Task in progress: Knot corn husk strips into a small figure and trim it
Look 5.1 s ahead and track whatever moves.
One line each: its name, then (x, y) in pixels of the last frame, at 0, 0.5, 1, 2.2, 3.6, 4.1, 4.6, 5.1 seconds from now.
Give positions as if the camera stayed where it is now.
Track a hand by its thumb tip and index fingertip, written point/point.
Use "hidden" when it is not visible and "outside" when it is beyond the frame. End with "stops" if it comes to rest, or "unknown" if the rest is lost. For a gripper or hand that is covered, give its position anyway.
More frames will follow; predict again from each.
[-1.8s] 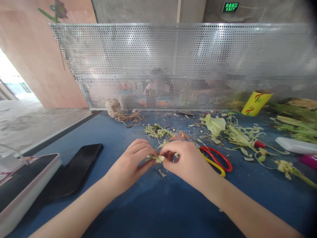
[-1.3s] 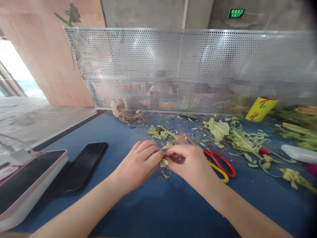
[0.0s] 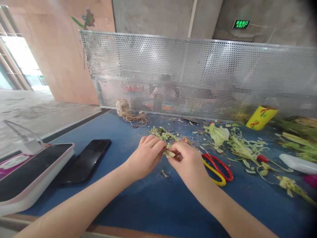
knotted corn husk figure: (168, 153) (169, 154) (172, 154) (166, 151) (168, 151) (165, 155) (165, 161) (162, 162)
left hand: (164, 150)/(165, 153) (166, 155)/(167, 160) (167, 157)/(167, 161) (162, 150)/(162, 157) (165, 155)/(165, 145) (160, 155)/(161, 146) (157, 159)/(163, 147) (157, 163)/(163, 154)
right hand: (172, 156)/(170, 156) (168, 158)/(170, 158) (165, 159)/(171, 158) (172, 154)/(168, 155) (170, 148)/(171, 147) (169, 153)/(168, 150) (169, 157)/(168, 159) (168, 165)/(170, 154)

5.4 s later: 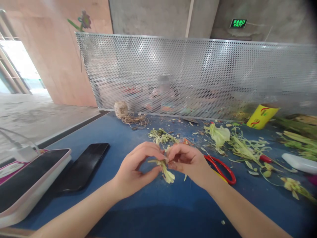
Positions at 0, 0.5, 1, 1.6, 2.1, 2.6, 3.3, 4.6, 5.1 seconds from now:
knotted corn husk figure: (164, 167) (170, 168) (165, 157) (167, 167) (170, 175) (161, 169) (165, 161) (166, 160) (167, 165)
left hand: (160, 168)/(165, 161) (164, 171)/(168, 170) (158, 157)/(162, 158) (162, 165)/(165, 169) (171, 172)/(171, 173) (168, 161)/(162, 147) (161, 156)/(152, 141) (161, 159)/(163, 159) (160, 163)/(164, 163)
right hand: (169, 168)/(171, 160) (167, 164)/(170, 160) (171, 155)/(172, 154) (169, 167)/(169, 159) (171, 175)/(163, 152) (166, 165)/(161, 165) (165, 160)/(162, 159) (169, 158)/(169, 154) (172, 163)/(172, 165)

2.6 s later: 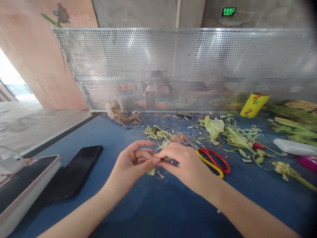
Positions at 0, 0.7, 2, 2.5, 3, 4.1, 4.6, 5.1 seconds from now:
knotted corn husk figure: (153, 168) (156, 159) (158, 158) (159, 163) (162, 167) (157, 176) (162, 162) (159, 162)
left hand: (160, 159)/(154, 145) (152, 155)/(142, 140) (153, 158)/(154, 157) (152, 162)/(156, 161) (148, 162)/(155, 157) (155, 167)/(149, 148) (152, 160)/(161, 159) (150, 161)/(153, 161)
right hand: (158, 164)/(152, 164) (156, 159)/(153, 158) (162, 155)/(160, 152) (164, 160)/(164, 163) (169, 168)/(166, 175) (170, 169)/(172, 179) (174, 161)/(170, 165) (174, 164)/(177, 166)

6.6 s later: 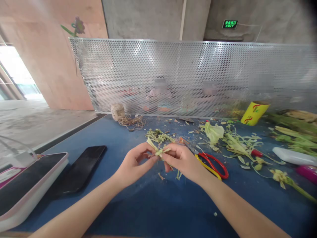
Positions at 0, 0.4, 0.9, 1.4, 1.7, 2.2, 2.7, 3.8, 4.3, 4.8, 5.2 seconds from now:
knotted corn husk figure: (159, 152) (157, 162) (161, 160) (160, 159) (161, 160) (160, 159) (158, 156) (154, 149) (152, 145) (148, 141) (149, 143)
red and yellow handled scissors: (204, 159) (204, 159) (204, 159) (204, 159) (204, 159) (204, 159) (204, 159) (204, 159) (199, 161) (176, 171) (172, 179)
left hand: (158, 158)/(158, 157) (157, 168)/(160, 143) (151, 160)/(159, 159) (157, 162)/(160, 157) (156, 163)/(157, 137) (158, 159)/(160, 146) (153, 154)/(157, 156) (149, 148)/(150, 151) (146, 146)/(148, 147) (143, 143)/(145, 142) (146, 143)/(150, 142)
right hand: (160, 156)/(160, 159) (160, 163)/(161, 166) (165, 159)/(165, 165) (161, 160)/(163, 164) (164, 159)/(164, 164) (163, 162)/(161, 163) (160, 159)/(159, 163) (184, 145)/(182, 146) (204, 167)/(203, 161) (185, 161)/(183, 177) (172, 171)/(180, 192)

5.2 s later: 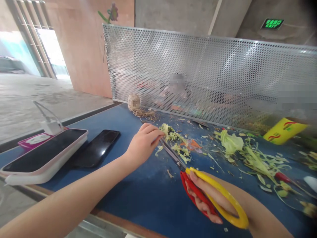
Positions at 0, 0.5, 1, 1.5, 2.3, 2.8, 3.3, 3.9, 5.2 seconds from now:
knotted corn husk figure: (163, 137) (162, 138) (164, 139) (164, 142) (164, 147) (166, 149) (167, 147) (164, 146) (170, 137)
red and yellow handled scissors: (193, 178) (194, 174) (198, 172) (200, 169) (204, 170) (206, 168) (213, 163) (210, 161) (208, 168)
left hand: (161, 136)/(165, 136) (163, 137)/(164, 138) (164, 137)/(164, 138) (165, 143)/(168, 140) (166, 142)/(166, 141) (165, 141)/(166, 141) (161, 134)/(159, 136) (157, 142)/(155, 146) (167, 150)/(167, 150)
right hand: (184, 170)/(189, 193) (184, 166)/(187, 193) (183, 164)/(189, 186) (186, 164)/(190, 184) (187, 166)/(191, 181) (186, 165)/(194, 181) (192, 157)/(196, 173) (185, 157)/(193, 166) (189, 159)/(189, 185)

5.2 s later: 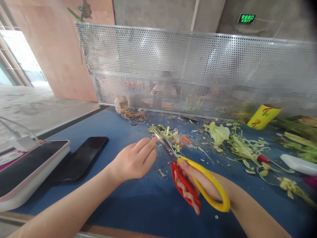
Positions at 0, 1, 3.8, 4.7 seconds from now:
red and yellow handled scissors: (184, 168) (185, 169) (199, 144) (195, 144)
left hand: (154, 151)/(155, 151) (154, 151)/(155, 150) (283, 111)/(296, 80) (149, 143)/(155, 135)
right hand: (177, 157)/(179, 182) (178, 161)/(179, 185) (192, 139)/(186, 145) (186, 139)/(192, 149)

